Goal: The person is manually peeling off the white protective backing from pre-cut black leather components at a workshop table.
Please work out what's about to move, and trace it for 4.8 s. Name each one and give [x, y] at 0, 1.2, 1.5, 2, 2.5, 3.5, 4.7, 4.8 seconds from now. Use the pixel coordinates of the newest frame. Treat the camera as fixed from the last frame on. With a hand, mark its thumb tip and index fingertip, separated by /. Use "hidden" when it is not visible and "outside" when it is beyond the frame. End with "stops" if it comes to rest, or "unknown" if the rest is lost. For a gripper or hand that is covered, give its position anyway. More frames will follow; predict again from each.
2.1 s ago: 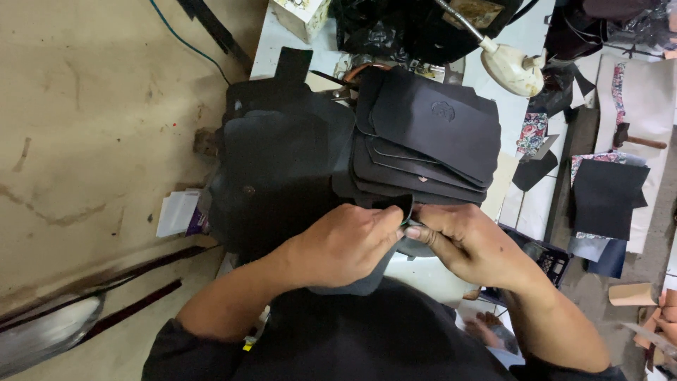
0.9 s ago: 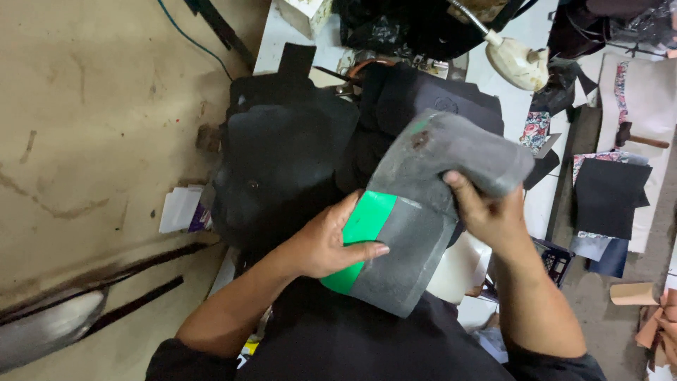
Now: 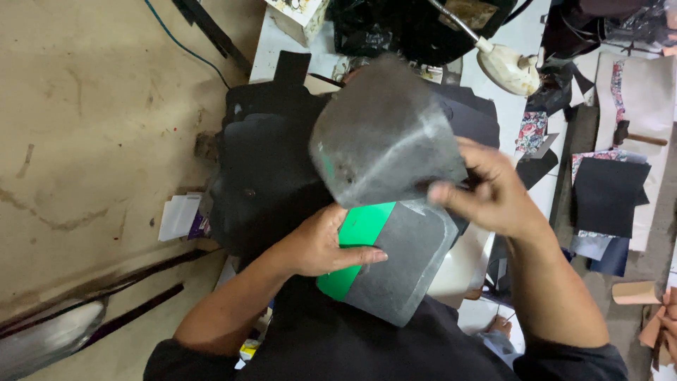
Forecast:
black leather flap with snap: [386, 138] [392, 139] [393, 147] [383, 140] [368, 136] [266, 181] [297, 151] [297, 151]
grey backing piece with green strip: [386, 259] [388, 270] [387, 272] [383, 271] [376, 274] [94, 279] [482, 229] [573, 223]
left hand: [373, 251]/[384, 194] [395, 258]/[413, 191] [391, 261]/[410, 195] [403, 258]/[403, 216] [398, 257]/[368, 251] outside/[12, 283] [351, 200]/[368, 191] [307, 178]/[312, 166]
right hand: [426, 194]/[427, 176] [402, 164]/[406, 161] [397, 215]/[397, 205] [390, 189]/[402, 204] [375, 175]/[400, 197] [296, 212]/[269, 189] [516, 222]/[513, 212] [626, 223]/[635, 200]

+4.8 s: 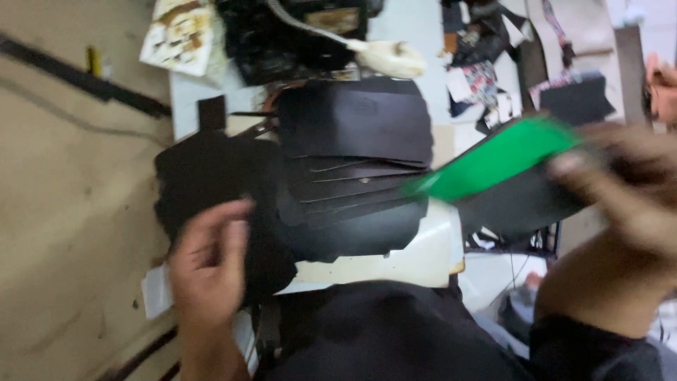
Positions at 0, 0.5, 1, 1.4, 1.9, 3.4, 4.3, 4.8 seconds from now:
black leather flap with snap: [220, 196] [224, 214] [207, 218] stops
grey backing piece with green strip: [508, 178] [490, 99] hidden hidden hidden hidden hidden hidden
black leather panel with embossed logo: [360, 122] [360, 122] [360, 122] [348, 120] [359, 121] hidden [338, 161] [362, 140]
left hand: [238, 225]/[241, 211] [213, 233]/[158, 210] [218, 238]/[185, 199] [229, 240]/[186, 199] [222, 240]/[177, 203] [299, 211]/[295, 188] [272, 207]/[259, 176] [271, 238]/[275, 222]
right hand: [552, 164]/[554, 138] [506, 117]/[500, 103] [401, 161]/[400, 112] [359, 164]/[358, 127] [405, 169]/[399, 112] [372, 188]/[371, 183] [338, 221]/[328, 198] [321, 212]/[317, 192]

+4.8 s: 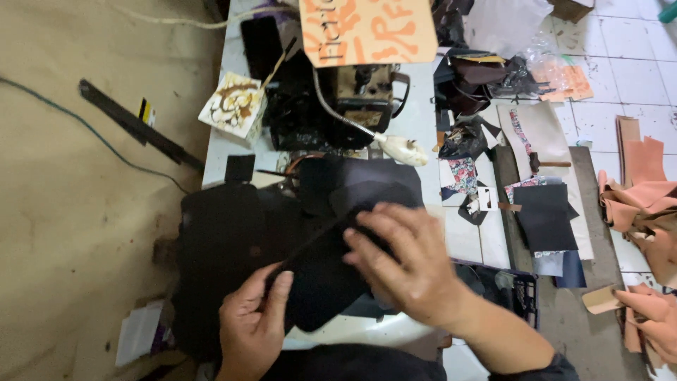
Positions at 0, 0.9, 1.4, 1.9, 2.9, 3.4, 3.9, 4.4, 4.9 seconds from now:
black leather flap with snap: [323, 275] [328, 232] [326, 232] [326, 231] [332, 221] [331, 221] [335, 221] [337, 219] [343, 219]
black leather panel with embossed logo: [376, 206] [401, 240] stops
left hand: [288, 281]/[291, 266] [284, 307]/[287, 291] [302, 309]/[303, 301] [299, 306]/[304, 299] [311, 297]/[312, 288] [312, 296]/[310, 287] [313, 297]/[313, 288] [315, 301]/[316, 292] [315, 295]/[315, 287]
right hand: [347, 258]/[348, 240] [296, 298]/[303, 281] [303, 303]/[306, 302] [307, 304]/[308, 304] [313, 291]/[312, 289] [311, 291]/[310, 287] [313, 293]/[312, 288] [316, 294]/[315, 292] [320, 287]/[318, 289]

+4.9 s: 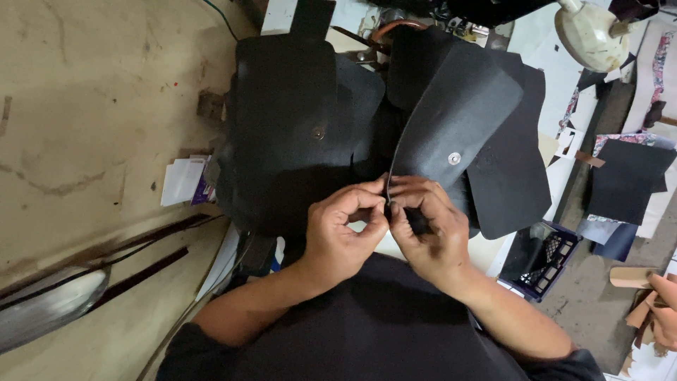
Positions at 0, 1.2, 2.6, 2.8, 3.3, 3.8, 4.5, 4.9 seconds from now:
black leather flap with snap: [450, 125] [432, 128] [440, 133] [430, 135] [452, 130] [419, 132] [417, 141] [453, 109]
left hand: [383, 208]/[385, 199] [376, 204]/[373, 209] [403, 218]/[390, 233] [408, 226]/[391, 237] [411, 217]/[402, 236] [412, 202]/[409, 217] [429, 217]/[424, 232] [415, 210]/[405, 219]
right hand: [394, 201]/[390, 203] [384, 204]/[382, 203] [412, 213]/[410, 208] [417, 220]/[402, 212] [420, 210]/[420, 209] [422, 208]/[420, 207] [435, 221]/[437, 217] [495, 186]/[494, 180]

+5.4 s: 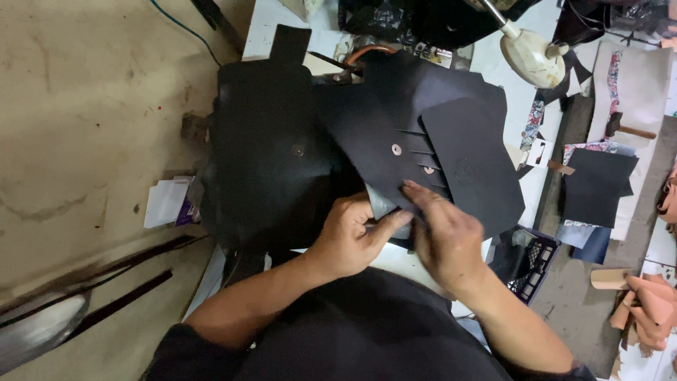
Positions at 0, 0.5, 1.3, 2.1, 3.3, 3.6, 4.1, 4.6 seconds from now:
black leather flap with snap: [376, 148] [376, 143] [390, 169] [435, 225] [425, 213] [423, 207] [440, 194] [412, 227]
grey-black backing piece with white strip: [381, 206] [380, 217] [382, 230] [376, 234] [377, 216] [395, 241] [361, 208] [352, 246]
left hand: [404, 216]/[383, 234] [397, 224]/[379, 239] [373, 198]/[367, 188] [376, 184]/[351, 208] [372, 190]/[364, 201] [394, 206]/[391, 185] [358, 182]/[355, 181] [353, 178]/[359, 145]
right hand: [416, 212]/[407, 193] [403, 209]/[402, 173] [411, 208]/[403, 204] [434, 181]/[445, 203] [443, 179]/[432, 177] [391, 212]/[409, 155] [465, 151]/[456, 177] [433, 206]/[412, 190]

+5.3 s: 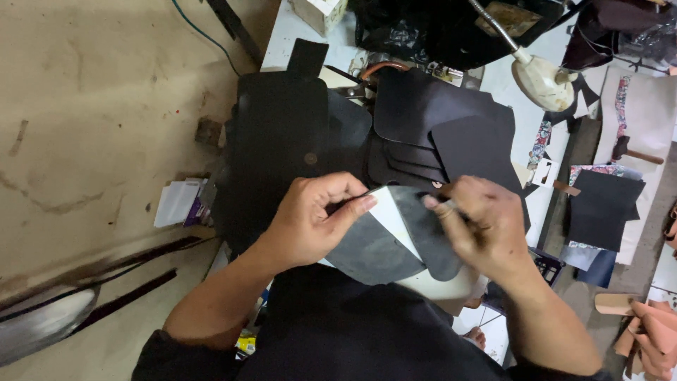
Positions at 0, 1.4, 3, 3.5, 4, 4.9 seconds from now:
black leather flap with snap: [428, 228] [473, 249] [301, 139] [281, 165] stops
grey-black backing piece with white strip: [372, 243] [332, 213] [93, 244] [400, 246] outside hidden
black leather panel with embossed logo: [474, 153] [474, 153] [474, 153] [474, 153] [474, 153] [485, 184]
left hand: [374, 204]/[367, 212] [344, 221]/[323, 151] outside/[21, 203] [372, 237]/[385, 204] [313, 161]/[297, 123] [333, 167]/[317, 126]
right hand: [427, 200]/[442, 209] [545, 297]/[516, 251] [300, 216]/[274, 198] [407, 258]/[393, 206] outside [500, 192]/[528, 160]

